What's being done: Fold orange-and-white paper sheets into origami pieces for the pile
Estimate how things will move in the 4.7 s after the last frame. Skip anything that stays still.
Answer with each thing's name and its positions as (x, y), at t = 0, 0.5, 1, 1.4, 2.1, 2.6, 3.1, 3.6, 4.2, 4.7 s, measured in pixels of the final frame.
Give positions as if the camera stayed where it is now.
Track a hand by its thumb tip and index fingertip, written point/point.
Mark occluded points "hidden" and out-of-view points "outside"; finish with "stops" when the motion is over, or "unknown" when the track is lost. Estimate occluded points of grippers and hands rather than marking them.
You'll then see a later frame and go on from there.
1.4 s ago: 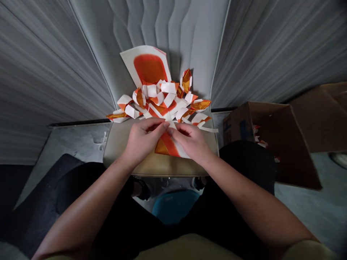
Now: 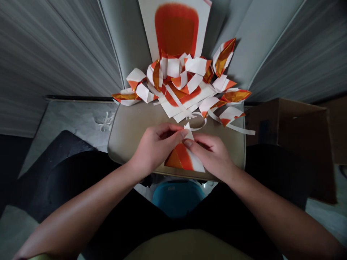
triangular folded orange-and-white paper: (184, 155) (186, 159) (197, 141) (201, 139) (194, 135) (197, 139) (197, 141) (194, 137) (197, 130) (200, 128)
left hand: (187, 131)/(186, 134) (192, 137)/(193, 140) (190, 137)/(187, 137) (187, 132)/(184, 132) (180, 124)/(177, 124) (184, 127)/(181, 129) (185, 129)/(182, 130) (183, 124)/(178, 123) (187, 131)/(180, 145) (193, 141)/(178, 154)
right hand: (184, 140)/(191, 154) (191, 133)/(190, 134) (218, 112)/(216, 115) (227, 110)/(226, 111) (200, 124)/(196, 120) (207, 117)/(205, 122) (220, 110)/(213, 117) (191, 127)/(191, 126) (198, 122)/(198, 126) (203, 118)/(205, 124)

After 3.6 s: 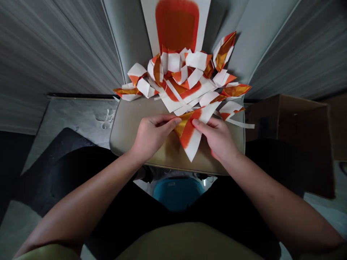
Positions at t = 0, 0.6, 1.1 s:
triangular folded orange-and-white paper: (194, 130) (197, 123) (200, 121)
left hand: (183, 117)/(178, 116) (187, 124)/(180, 138) (192, 134)/(178, 147)
right hand: (191, 120)/(191, 120) (198, 115)/(198, 119) (203, 111)/(205, 117)

